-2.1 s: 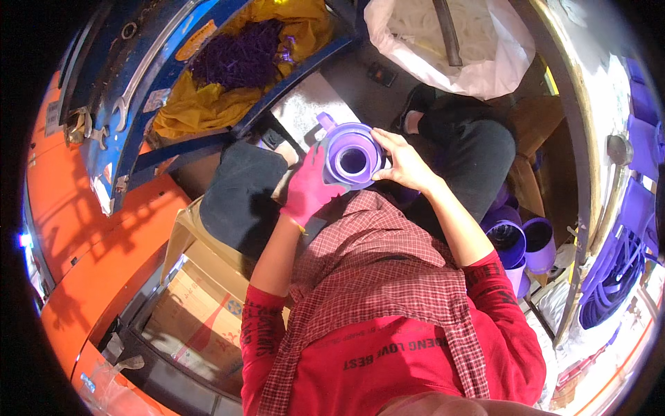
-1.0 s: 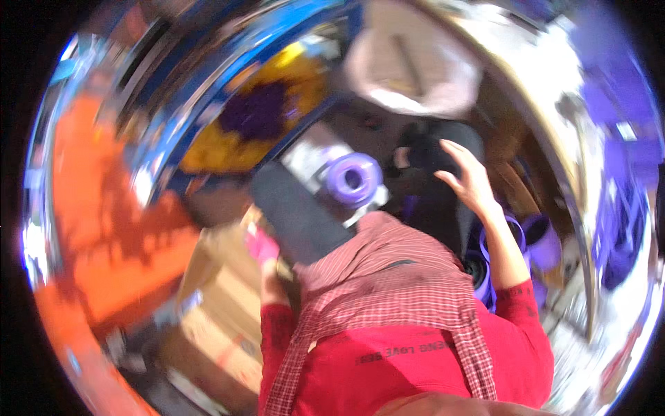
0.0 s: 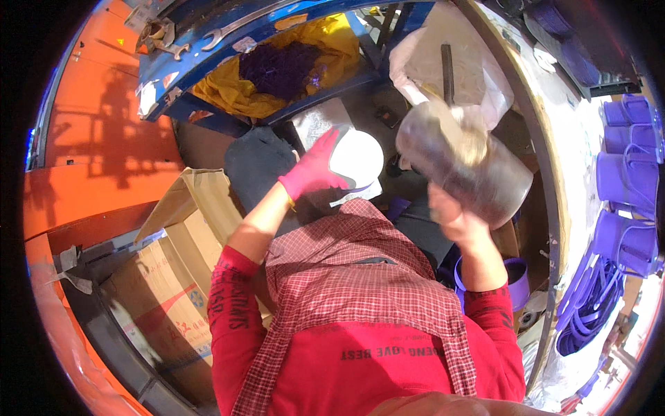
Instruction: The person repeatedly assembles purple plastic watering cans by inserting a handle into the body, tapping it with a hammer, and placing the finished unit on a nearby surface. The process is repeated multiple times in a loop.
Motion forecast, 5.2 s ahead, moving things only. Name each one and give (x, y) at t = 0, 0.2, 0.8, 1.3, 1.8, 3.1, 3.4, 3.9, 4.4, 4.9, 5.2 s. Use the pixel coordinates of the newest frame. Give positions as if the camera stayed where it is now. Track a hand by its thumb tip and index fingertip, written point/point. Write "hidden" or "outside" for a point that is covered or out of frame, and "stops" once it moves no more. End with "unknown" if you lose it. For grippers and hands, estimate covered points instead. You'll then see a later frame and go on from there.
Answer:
purple jug upper body: (353, 163) (353, 163) (353, 163) (353, 163) (353, 163) (366, 175) (364, 186) (375, 166) (384, 147) (377, 123) (293, 121)
white cylindrical block: (355, 159) (352, 172) (364, 162) (217, 141) (243, 195) stops
mallet with wooden handle: (462, 166) (375, 156) (489, 144) (582, 171) stops
purple jug base section: hidden hidden hidden (488, 268) (468, 263) (507, 189) (502, 203) (488, 190) (525, 176) (542, 181) (411, 169)
translucent purple shoulder ring: (350, 180) (350, 180) (350, 180) (350, 180) (350, 180) (300, 172) (304, 183) (315, 159) (324, 140) (295, 117) (244, 107)
left hand: (349, 184)/(345, 128) (353, 192)/(357, 137) (359, 187)/(369, 130) (207, 148)/(175, 133) (215, 149)/(197, 138) (291, 163)/(302, 150) (299, 165)/(310, 150) (289, 147)/(296, 133) (278, 144)/(293, 117) (287, 116)/(291, 93) (274, 120)/(274, 79)
right hand: (415, 179)/(419, 155) (375, 174)/(390, 156) (458, 159)/(467, 147) (535, 213)/(542, 206) (488, 250)/(490, 252) (522, 248)/(530, 239) (519, 254)/(524, 252) (508, 203)/(506, 191) (527, 192)/(517, 187) (538, 209)/(526, 204) (573, 294)/(581, 291)

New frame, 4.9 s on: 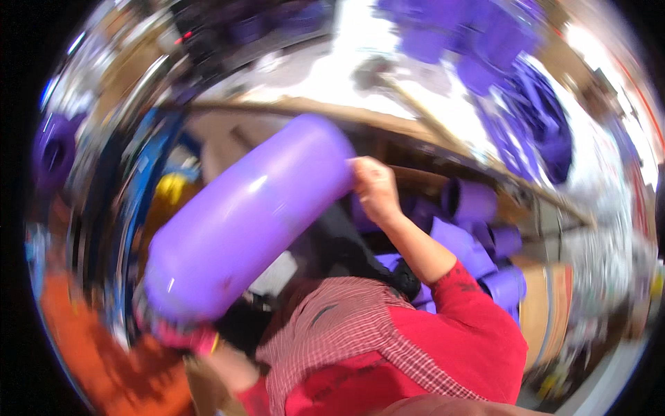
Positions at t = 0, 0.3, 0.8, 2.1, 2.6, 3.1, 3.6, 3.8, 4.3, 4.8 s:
purple jug upper body: (208, 255) (185, 292) (266, 307) (276, 312) (263, 320) (195, 166) (479, 12) (470, 19) (491, 52) (491, 52)
purple jug upper body: hidden hidden hidden hidden hidden (311, 383) (265, 395) (243, 399) (232, 274) (212, 186)
purple jug base section: (306, 161) (255, 252) hidden hidden hidden (212, 223) (442, 69) (443, 66) (473, 77) (473, 77)
purple arched carrying handle: hidden hidden hidden (214, 235) (207, 239) (354, 90) (510, 7) (498, 14) hidden hidden
translucent purple shoulder ring: (179, 291) (160, 306) (266, 309) (276, 295) (274, 291) hidden hidden hidden hidden hidden
left hand: (168, 299)/(161, 286) (158, 309)/(142, 293) (254, 361)/(249, 332) (238, 295)/(234, 272) (240, 288)/(211, 276) (299, 393)/(299, 399) (266, 354)/(261, 352) (275, 344)/(269, 339) (279, 330)/(273, 319) (82, 211)/(59, 188)
right hand: (362, 160)/(353, 170) (511, 142)/(514, 131) (521, 106)/(521, 92) (277, 234)/(266, 230) (270, 237)/(253, 196) (262, 93)/(253, 81) (502, 4)/(502, 15) (473, 14)/(489, 21) (262, 217)/(246, 173) (278, 188)/(261, 167)

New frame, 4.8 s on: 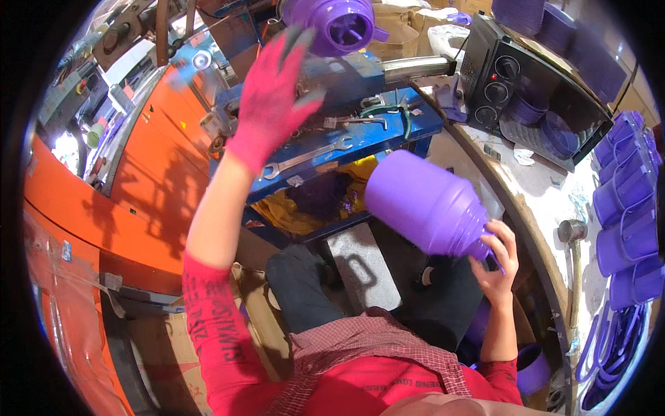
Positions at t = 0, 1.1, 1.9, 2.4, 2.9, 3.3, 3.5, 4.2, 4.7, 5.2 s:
purple jug upper body: (335, 23) (321, 293) (359, 267) (363, 268) (368, 265) (369, 265) (369, 265) (373, 267) (357, 222) (370, 273)
purple jug upper body: (428, 203) (331, 36) (312, 34) stops
dark metal tube: (451, 194) (451, 194) (451, 194) (461, 192) (415, 251) (377, 247) (396, 258) (375, 242) (465, 176) (467, 184)
left hand: (318, 97)/(322, 56) (303, 317)/(292, 284) (362, 273)/(343, 251) (366, 281)/(347, 255) (378, 278)/(358, 252) (381, 279)/(360, 254) (381, 280)/(361, 254) (382, 283)/(363, 258) (369, 240)/(358, 212) (378, 290)/(359, 257)
right hand: (473, 256)/(483, 236) (366, 58)/(358, 19) (459, 157)/(471, 137) (456, 197)/(462, 193) (423, 235)/(436, 231) (377, 235)/(382, 240) (418, 245)/(418, 255) (368, 234)/(375, 238) (453, 192)/(456, 177) (462, 202)/(464, 199)

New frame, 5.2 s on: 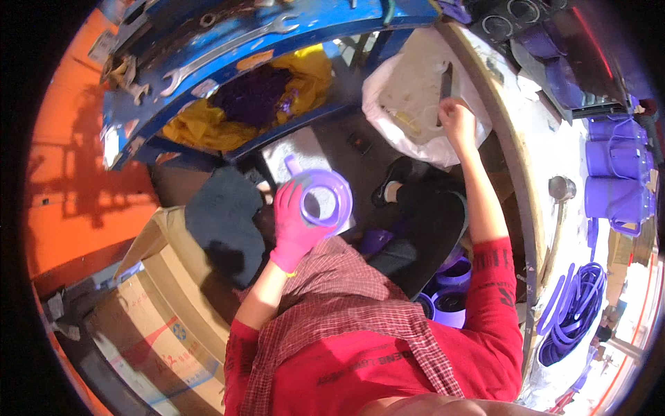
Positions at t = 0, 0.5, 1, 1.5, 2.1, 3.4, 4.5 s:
purple jug upper body: (320, 201) (300, 192) (302, 189) (318, 188) (321, 196) (319, 200) (324, 195)
translucent purple shoulder ring: hidden hidden hidden hidden (416, 145) (323, 192) (325, 196)
left hand: (331, 220)/(305, 181) (326, 223)/(297, 180) (336, 225)/(320, 185) (326, 207)/(299, 173) (317, 251)/(281, 191) (299, 220)/(306, 176) (227, 229)/(211, 210)
right hand: (437, 114)/(439, 111) (329, 240)/(310, 220) (339, 229)/(332, 218) (542, 84)/(547, 69) (466, 163)/(459, 151) (332, 222)/(342, 203) (627, 185)/(624, 181)

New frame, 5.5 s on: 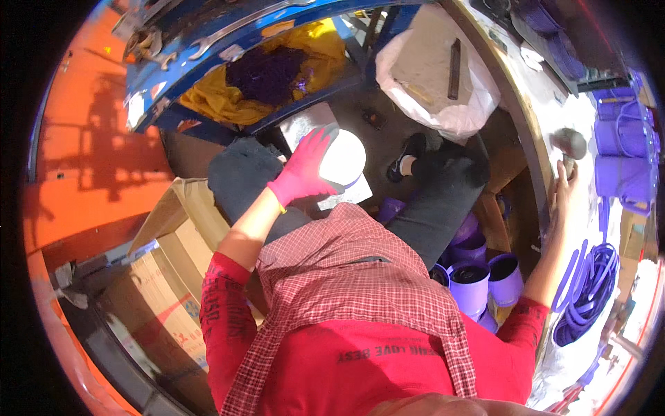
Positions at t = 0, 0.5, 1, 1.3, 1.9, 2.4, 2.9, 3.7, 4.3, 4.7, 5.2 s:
purple jug upper body: (340, 165) (340, 165) (340, 165) (340, 165) (340, 165) (340, 165) (339, 141) (347, 160) (350, 124) (342, 137) (378, 149)
white cylindrical block: (341, 157) (353, 151) (361, 154) (349, 152) hidden hidden hidden hidden hidden (226, 192) (226, 192)
mallet with wooden handle: (568, 149) (424, 149) (418, 139) (578, 129) hidden hidden (565, 138) stops
purple jug base section: hidden hidden hidden hidden (432, 292) (435, 287) (481, 159) (485, 170) (491, 148) (489, 152) (505, 165)
translucent purple shoulder ring: (341, 167) (341, 167) (341, 167) (341, 167) (341, 167) (341, 167) (274, 139) (283, 155) (278, 120) (274, 141) (306, 148)
left hand: (337, 189)/(336, 129) (346, 183)/(329, 123) (355, 188)/(355, 131) (344, 181)/(344, 121) (229, 184)/(215, 172) (318, 177)/(342, 151) (271, 157)/(273, 121) (276, 147)/(285, 130) (247, 117)/(260, 90) (257, 125)/(271, 108) (290, 132)/(304, 122)
right hand: (561, 166)/(566, 167) (378, 175)/(385, 170) (414, 169)/(424, 163) (566, 144)/(578, 141) (445, 273)/(451, 269) (437, 310)/(441, 306) (515, 201)/(518, 203) (517, 241)/(512, 230) (511, 190)/(507, 190) (511, 207)/(508, 206) (540, 189)/(534, 190)

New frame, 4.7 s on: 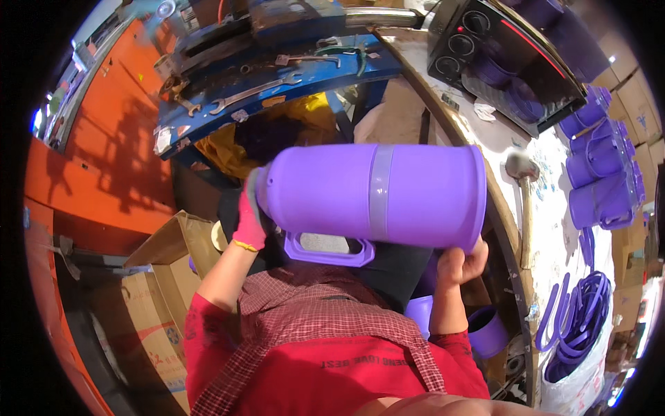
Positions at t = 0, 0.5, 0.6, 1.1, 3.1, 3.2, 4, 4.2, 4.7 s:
purple jug upper body: (317, 192) (348, 205) (359, 230) (341, 229) (313, 286) (314, 285) (362, 278) (364, 280) (417, 201)
purple jug base section: (431, 196) (453, 207) (447, 237) (447, 230) hidden hidden hidden hidden (328, 219)
purple arched carrying handle: hidden hidden hidden hidden (340, 176) (341, 175) (318, 179) (324, 167) hidden
translucent purple shoulder ring: (265, 191) (293, 201) (316, 224) (318, 228) (331, 268) (332, 267) (338, 260) (336, 266) hidden
left hand: (252, 175)/(265, 164) (278, 186)/(291, 180) (299, 200)/(312, 201) (281, 237)/(280, 190) (294, 222)/(300, 206) (287, 225)/(292, 209) (303, 230)/(309, 221) (304, 233)/(307, 214) (184, 253)/(178, 248)
right hand: (457, 241)/(457, 242) (487, 221)/(485, 225) (475, 232)/(479, 236) (473, 225)/(464, 234) (358, 226)/(351, 214) (365, 225)/(355, 212) (380, 213)/(364, 211) (390, 219)/(380, 199) (402, 158)/(403, 155)

